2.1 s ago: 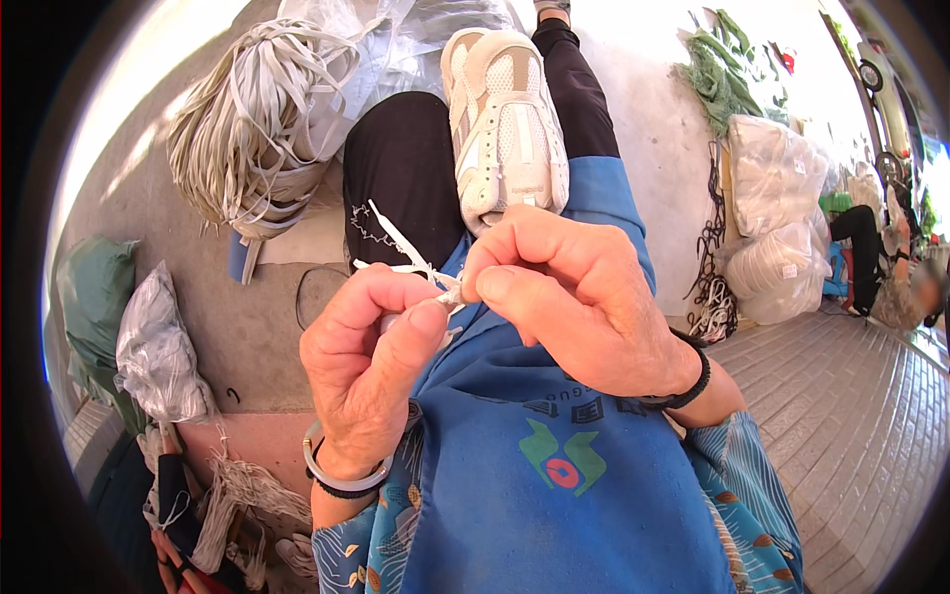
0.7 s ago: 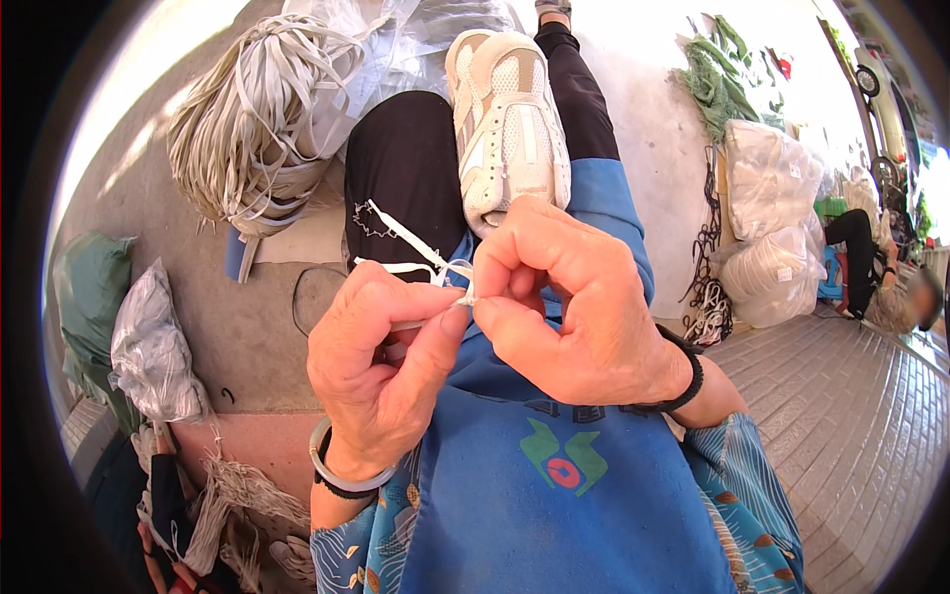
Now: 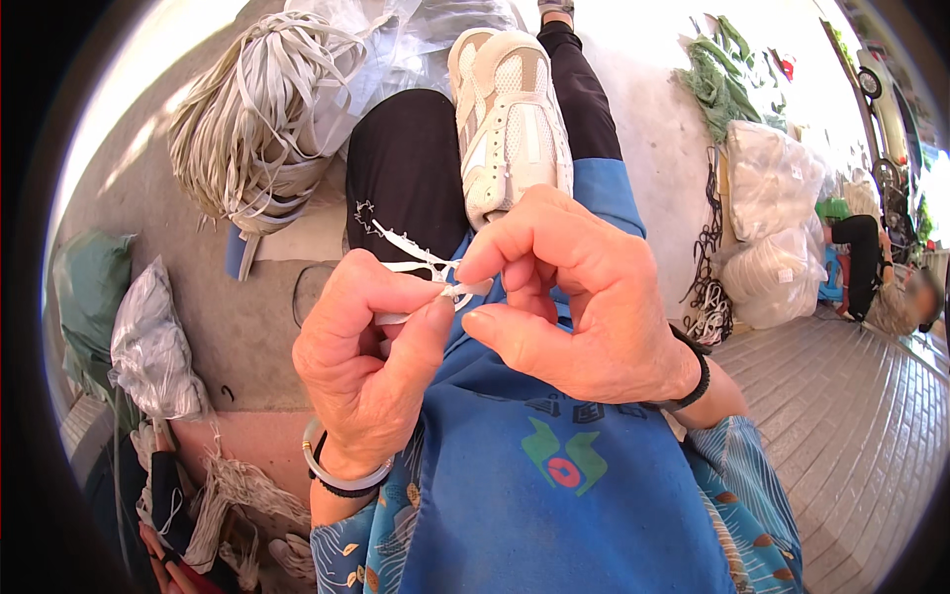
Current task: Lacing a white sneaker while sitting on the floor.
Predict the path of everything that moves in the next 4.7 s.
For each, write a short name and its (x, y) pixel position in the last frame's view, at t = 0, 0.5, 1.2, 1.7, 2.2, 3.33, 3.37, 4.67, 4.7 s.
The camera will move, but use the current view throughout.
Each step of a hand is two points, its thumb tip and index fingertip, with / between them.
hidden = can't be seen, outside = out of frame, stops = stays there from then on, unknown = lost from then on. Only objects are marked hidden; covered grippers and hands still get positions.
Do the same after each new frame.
crinkled white thread: (365, 223) (363, 225) (363, 225) (359, 227) (360, 228) (381, 247) stops
left hand: (441, 301)/(432, 301) (451, 308)/(440, 313) (448, 306)/(434, 311) (438, 304)/(427, 312) (442, 300)/(431, 306) (454, 310)/(441, 306) (456, 312)/(443, 308) (442, 305)/(440, 286) (441, 303)/(440, 285)
right hand: (486, 308)/(483, 283) (497, 290)/(483, 287) (488, 294)/(487, 289) (479, 302)/(480, 289) (488, 283)/(479, 279) (503, 300)/(494, 301) (503, 300)/(494, 301) (482, 311)/(489, 297) (482, 311)/(489, 295)

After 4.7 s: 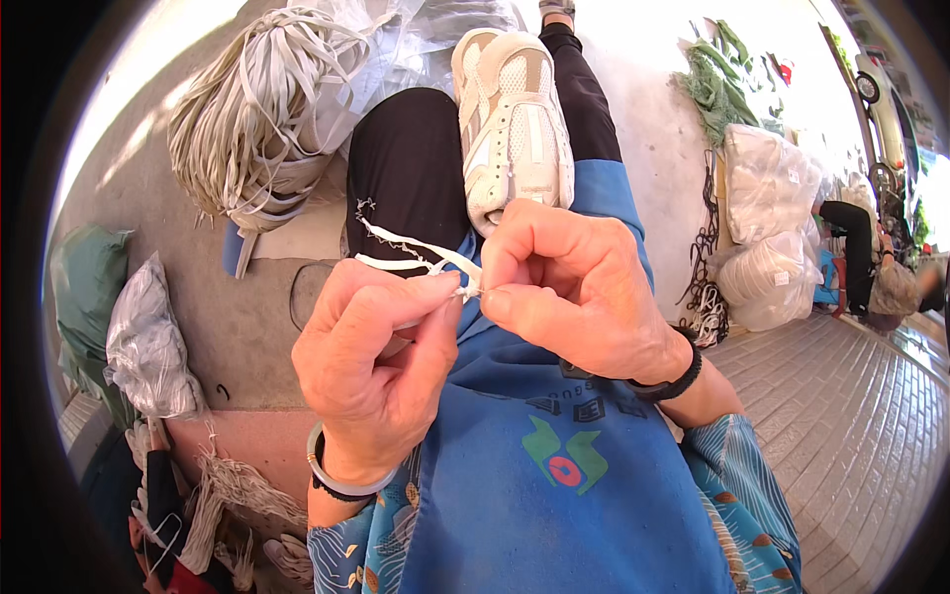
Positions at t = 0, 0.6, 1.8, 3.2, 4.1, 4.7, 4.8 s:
white flat shoelace: (466, 288) (470, 292) (455, 277) (475, 293) (358, 271) (515, 233) (530, 239)
crinkled white thread: (386, 242) (384, 242) (387, 241) (407, 242) (465, 189) (498, 159) (503, 167)
left hand: (448, 299)/(449, 279) (448, 306)/(438, 289) (471, 328)/(469, 313) (464, 308)/(456, 306) (318, 228)/(336, 219) (512, 286)/(515, 276) (524, 285)/(523, 279)
right hand: (490, 307)/(497, 291) (502, 284)/(488, 265) (483, 320)/(483, 289) (530, 285)/(519, 275) (707, 157)/(698, 152) (554, 284)/(560, 249) (574, 273)/(586, 249)

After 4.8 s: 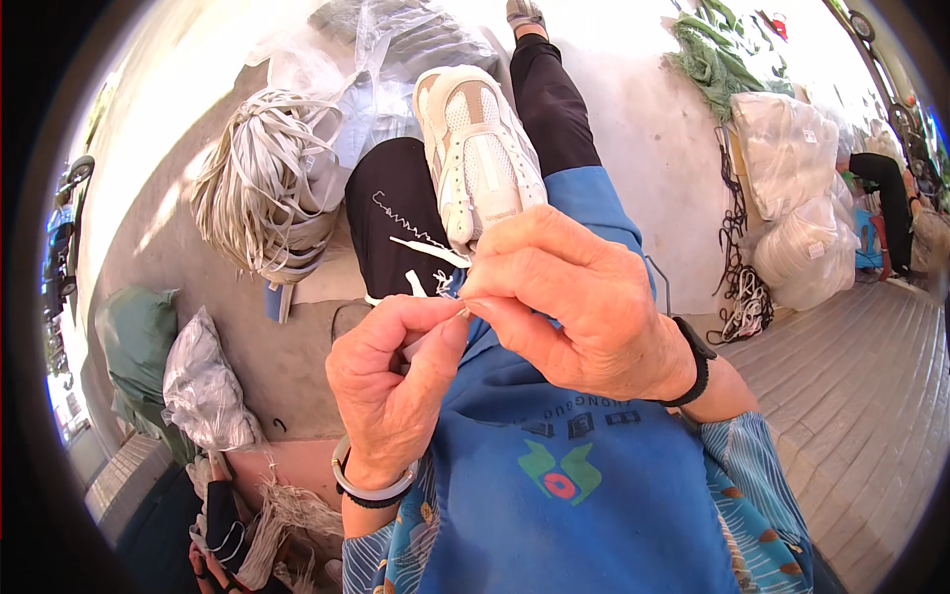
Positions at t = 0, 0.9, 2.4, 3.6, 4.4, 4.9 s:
white flat shoelace: (442, 279) (448, 286) (484, 329) (466, 352) (449, 329) (459, 339)
left hand: (451, 318)/(454, 312) (424, 308)/(425, 288) (466, 345)/(459, 335) (466, 359)/(459, 361) (451, 352)/(443, 352) (453, 344)/(444, 353)
right hand: (487, 302)/(479, 282) (858, 212)/(851, 205) (512, 340)/(504, 336) (492, 354)/(500, 351) (493, 338)/(477, 341) (490, 340)/(481, 343)

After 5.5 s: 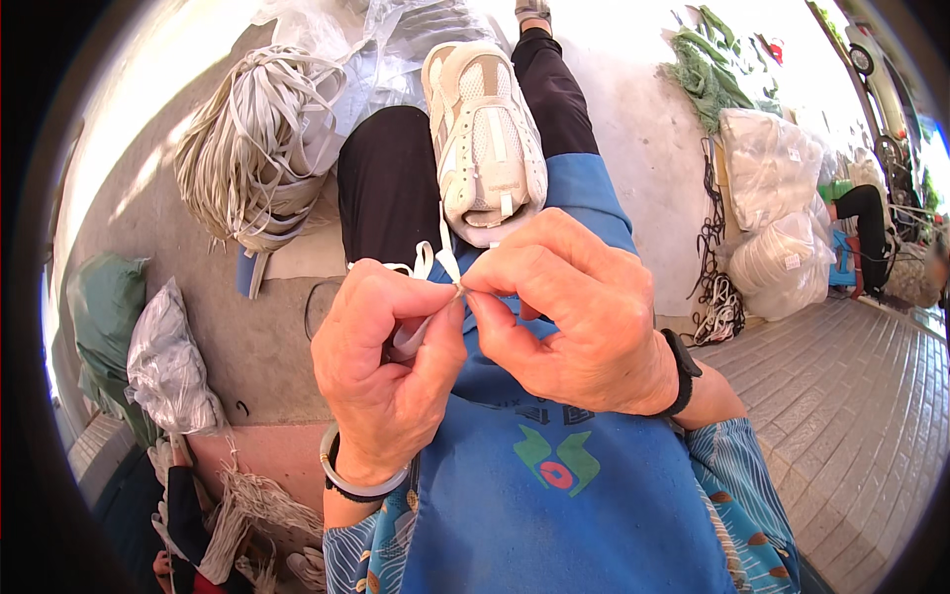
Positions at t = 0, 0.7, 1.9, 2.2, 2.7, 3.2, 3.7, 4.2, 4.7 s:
white flat shoelace: (454, 279) (453, 270) (450, 286) (453, 294) (452, 303) (457, 304) (446, 295) (451, 316) (440, 304)
left hand: (447, 303)/(437, 300) (442, 282)/(434, 286) (445, 298)/(432, 302) (446, 308)/(431, 309) (448, 313)/(433, 311) (452, 307)/(438, 305) (438, 296)/(428, 292) (436, 317)/(440, 314) (434, 301)/(445, 299)
right hand: (494, 286)/(485, 283) (499, 280)/(494, 290) (484, 298)/(484, 292) (483, 294)/(480, 291) (483, 296)/(483, 295) (485, 319)/(484, 312) (470, 307)/(474, 297) (487, 312)/(469, 304) (490, 304)/(475, 304)

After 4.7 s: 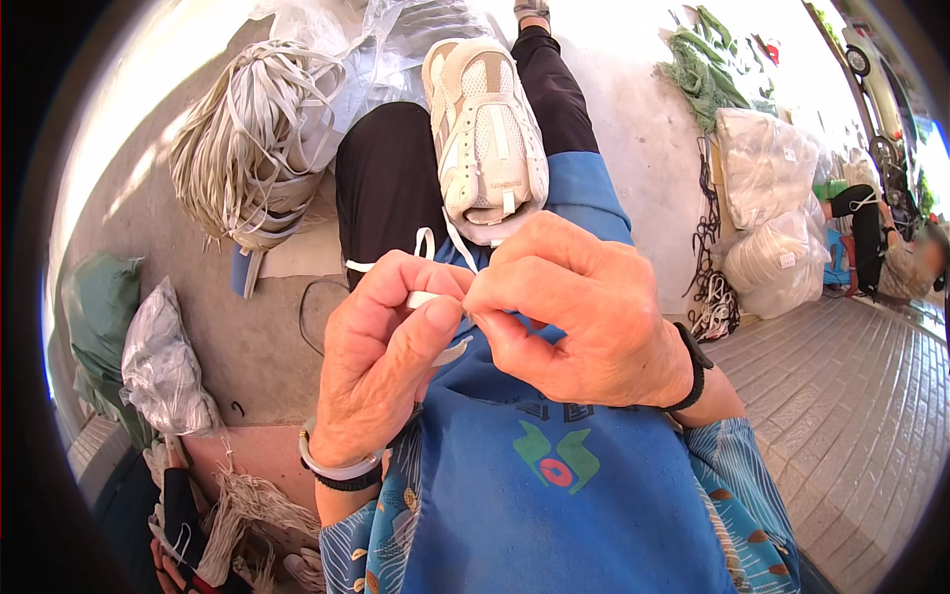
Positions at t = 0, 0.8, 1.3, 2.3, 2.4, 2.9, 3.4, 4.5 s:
white flat shoelace: (450, 300) (456, 311) (460, 309) (449, 306) (450, 311) (457, 298) (445, 305) (428, 283)
left hand: (445, 296)/(454, 295) (442, 298)/(444, 312) (431, 294)/(438, 314) (448, 311)/(452, 292) (451, 312)/(449, 300) (439, 320)/(443, 269) (448, 316)/(441, 278) (438, 306)/(441, 292)

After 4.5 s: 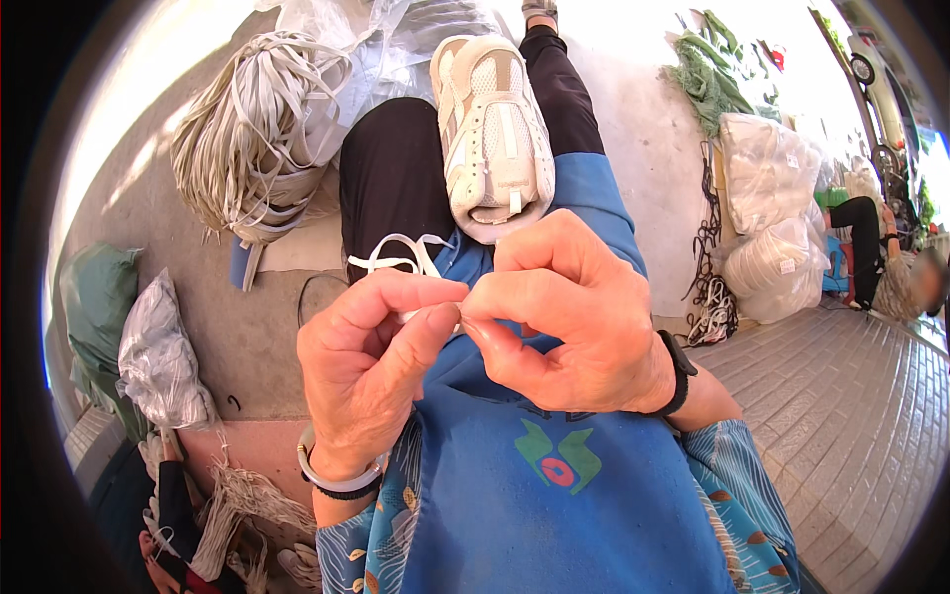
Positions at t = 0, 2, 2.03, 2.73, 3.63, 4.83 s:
white flat shoelace: (435, 282) (446, 305) (446, 304) (439, 297) (446, 287) (429, 270)
left hand: (445, 306)/(447, 291) (443, 306)/(438, 294) (439, 304)/(435, 290) (425, 321)/(418, 300) (442, 319)/(416, 288) (427, 292)/(421, 278)
right hand: (489, 310)/(479, 300) (495, 310)/(484, 305) (495, 309)/(483, 305) (487, 313)/(476, 302) (481, 303)/(472, 291) (471, 279)/(463, 265)

